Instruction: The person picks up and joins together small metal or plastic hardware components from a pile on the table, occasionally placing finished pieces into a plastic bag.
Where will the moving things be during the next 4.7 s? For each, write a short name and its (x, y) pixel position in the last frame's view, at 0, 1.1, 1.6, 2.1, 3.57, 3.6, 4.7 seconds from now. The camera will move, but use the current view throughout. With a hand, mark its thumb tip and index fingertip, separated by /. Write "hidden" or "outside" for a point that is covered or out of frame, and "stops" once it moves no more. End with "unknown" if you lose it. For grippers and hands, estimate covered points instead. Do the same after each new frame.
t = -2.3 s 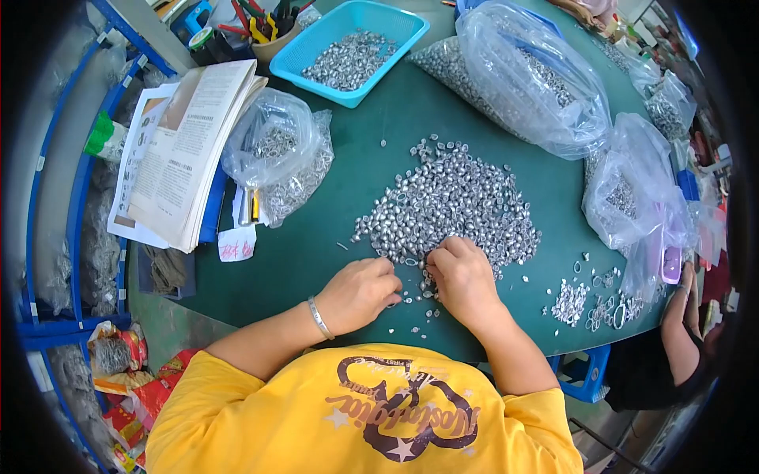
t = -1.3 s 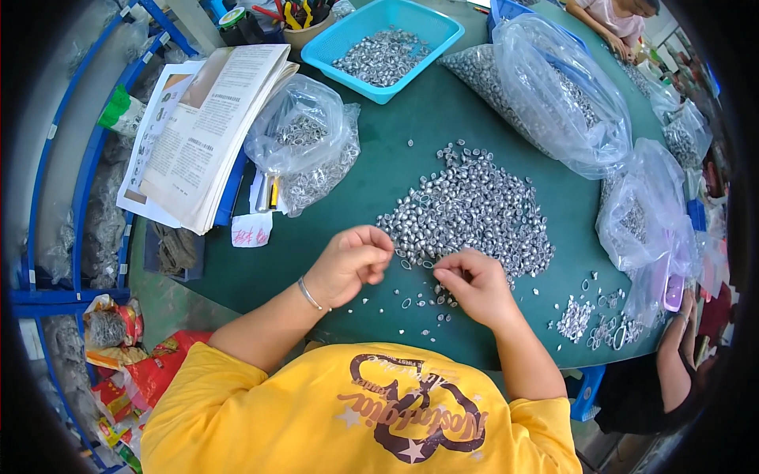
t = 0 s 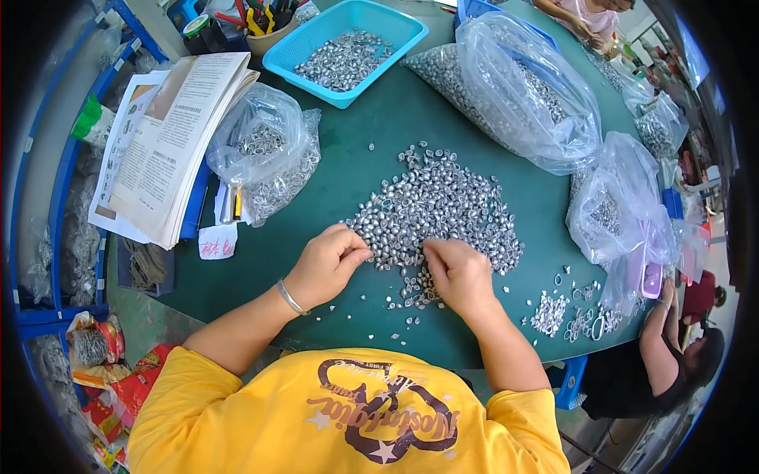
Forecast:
left hand: (365, 254)/(360, 253) (373, 242)/(373, 239) (377, 214)/(380, 213) (358, 204)/(360, 202) (362, 205)/(376, 199) (351, 194)/(362, 187) (388, 257)/(391, 249)
right hand: (431, 250)/(430, 243) (411, 261)/(410, 254) (411, 241)/(415, 239) (412, 226)/(410, 225) (422, 250)/(410, 237) (435, 247)/(424, 234) (408, 244)/(404, 236)

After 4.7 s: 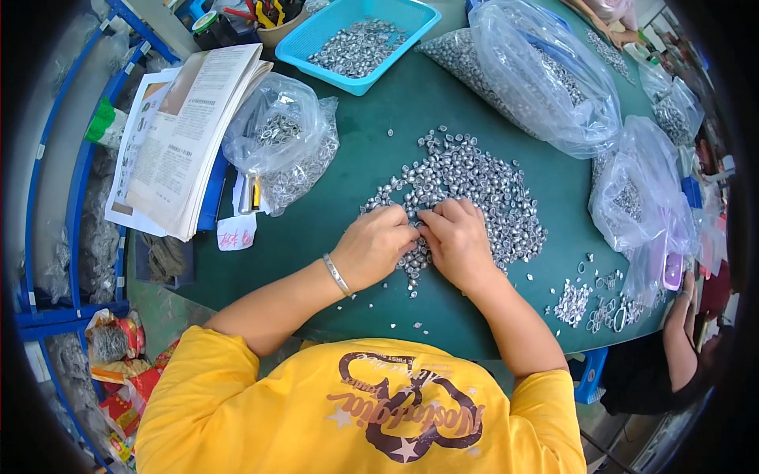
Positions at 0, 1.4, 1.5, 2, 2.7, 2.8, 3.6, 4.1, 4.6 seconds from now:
handful of silver metal caps: hidden hidden hidden (420, 256) (398, 244) (387, 243) hidden hidden hidden
left hand: (410, 244)/(413, 235) (408, 243)/(410, 239) (414, 244)/(417, 239) (418, 259)/(423, 252) (386, 241)/(391, 242) (380, 237)/(386, 236) (399, 264)/(401, 259) (392, 262)/(395, 260) (407, 272)/(411, 266)
right hand: (431, 230)/(427, 222) (437, 263)/(437, 258) (436, 262)/(437, 257) (437, 266)/(437, 262) (428, 264)/(427, 260) (426, 262)/(426, 258) (433, 276)/(430, 267) (445, 272)/(439, 273) (448, 261)/(443, 260)

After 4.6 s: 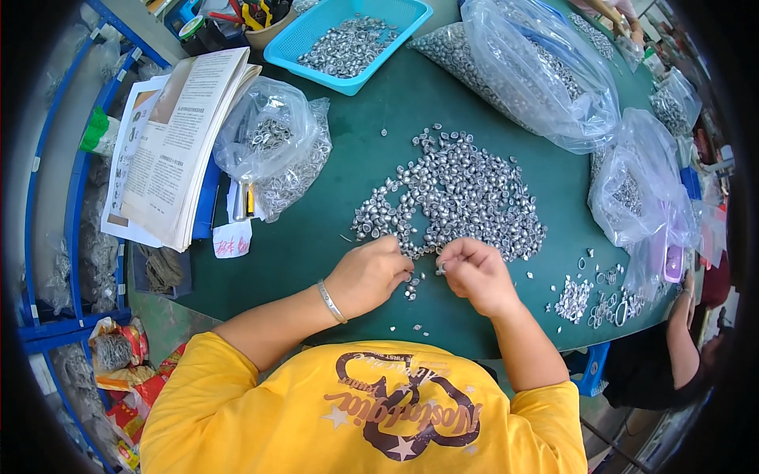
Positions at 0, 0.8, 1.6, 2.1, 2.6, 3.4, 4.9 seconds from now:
handful of silver metal caps: hidden hidden hidden (391, 260) (375, 252) (347, 237) (363, 239)
left hand: (405, 275)/(408, 268) (377, 252)/(391, 247) (391, 263)/(385, 259) (381, 251)/(389, 257) (390, 247)/(391, 237) (338, 234)/(349, 230) (352, 239)/(361, 236)
right hand: (446, 263)/(441, 262) (423, 286)/(420, 280) (417, 255)/(417, 253) (434, 266)/(433, 262) (411, 260)/(409, 254) (452, 243)/(441, 254) (391, 53)/(377, 54)

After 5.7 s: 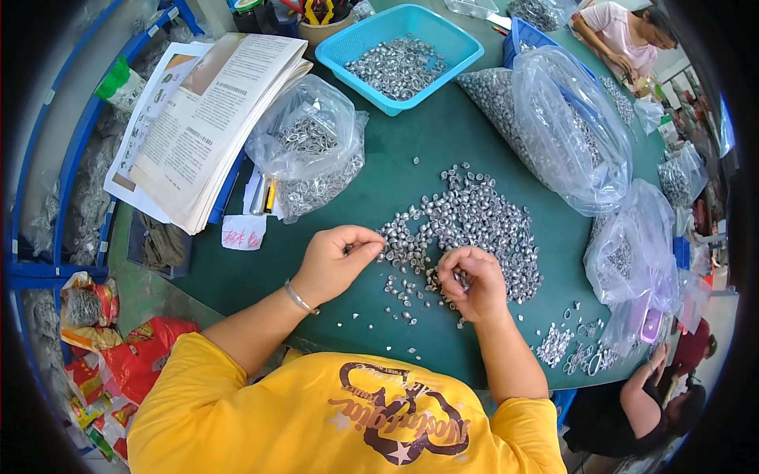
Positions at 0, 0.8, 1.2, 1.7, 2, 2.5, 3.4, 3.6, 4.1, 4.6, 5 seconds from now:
handful of silver metal caps: (351, 249) (381, 269) (397, 280) (393, 279) (345, 242) (358, 244) (379, 249) (376, 249) (370, 252) (364, 254) (373, 250)
handful of silver metal caps: (461, 278) (436, 280) (423, 281) (439, 283) (433, 270) (428, 261) hidden hidden (446, 266) (448, 274) (428, 272)
left hand: (379, 245)/(378, 248) (372, 265)/(373, 258) (392, 282)/(398, 274) (383, 287)/(392, 274) (345, 223)/(356, 230) (377, 250)/(373, 245) (373, 241)/(376, 251) (368, 240)/(373, 249) (379, 251)/(381, 242) (379, 261)/(385, 256) (364, 243)/(371, 251)
right hand: (464, 263)/(452, 255) (418, 254)/(419, 252) (429, 275)/(419, 273) (442, 277)/(433, 273) (406, 272)/(406, 270) (410, 257)/(412, 258) (409, 255)/(407, 253) (410, 250)/(409, 243) (444, 248)/(434, 250) (447, 245)/(438, 259) (398, 255)/(398, 248)

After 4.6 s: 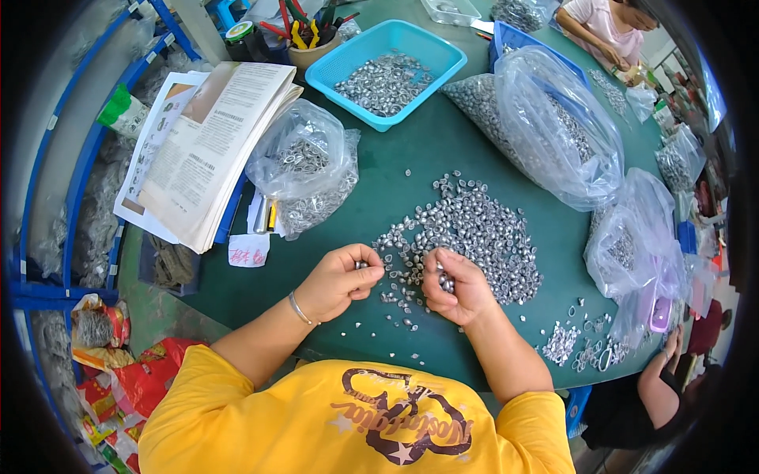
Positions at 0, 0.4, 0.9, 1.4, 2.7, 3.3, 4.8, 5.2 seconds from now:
handful of silver metal caps: (362, 265) (371, 261) (378, 270) (383, 261) hidden hidden (390, 267) (386, 268)
handful of silver metal caps: (445, 280) (424, 278) (399, 277) (449, 269) hidden hidden (454, 282) (446, 276)
left hand: (377, 271)/(382, 266) (362, 254)/(369, 262) (369, 262)/(376, 268) (375, 255)/(384, 259) (387, 273)/(390, 269) (373, 265)/(375, 259) (383, 269)/(394, 258) (375, 267)/(383, 259)
right hand: (442, 252)/(433, 266) (397, 265)/(397, 259) (403, 276)/(397, 273) (425, 265)/(423, 259) (405, 280)/(400, 276) (407, 272)/(403, 264) (449, 254)/(442, 269) (409, 246)/(416, 248)

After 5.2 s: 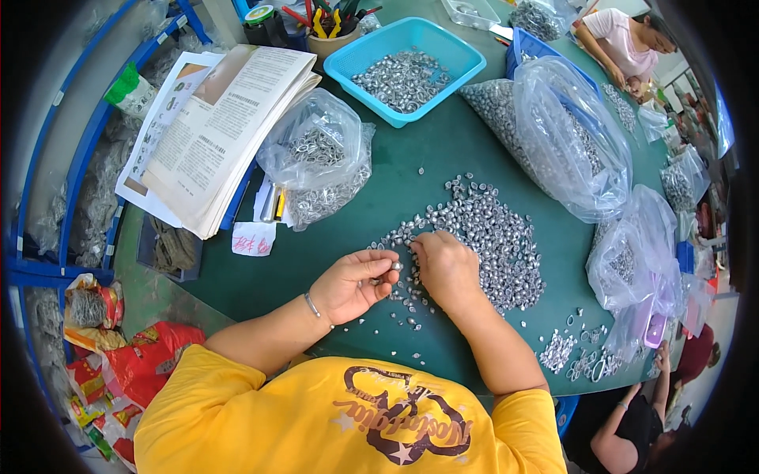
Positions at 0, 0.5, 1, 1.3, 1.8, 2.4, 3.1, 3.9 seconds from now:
handful of silver metal caps: (394, 265) (371, 273) (384, 261) (391, 254) hidden hidden (378, 265) (373, 248)
handful of silver metal caps: (454, 278) (445, 270) (444, 276) (438, 282) (445, 267) (443, 273) (440, 280) hidden
left hand: (384, 263)/(392, 257) (368, 257)/(378, 256) (382, 252)/(381, 243) (387, 253)/(387, 255) (379, 229)/(380, 234) (395, 253)/(398, 248) (398, 276)/(400, 272) (364, 240)/(371, 243)
right hand: (418, 245)/(424, 247) (446, 255)/(447, 272) (457, 238)/(432, 255) (441, 266)/(419, 258) (420, 258)/(420, 263) (416, 252)/(417, 246) (428, 285)/(427, 275) (405, 254)/(400, 244)

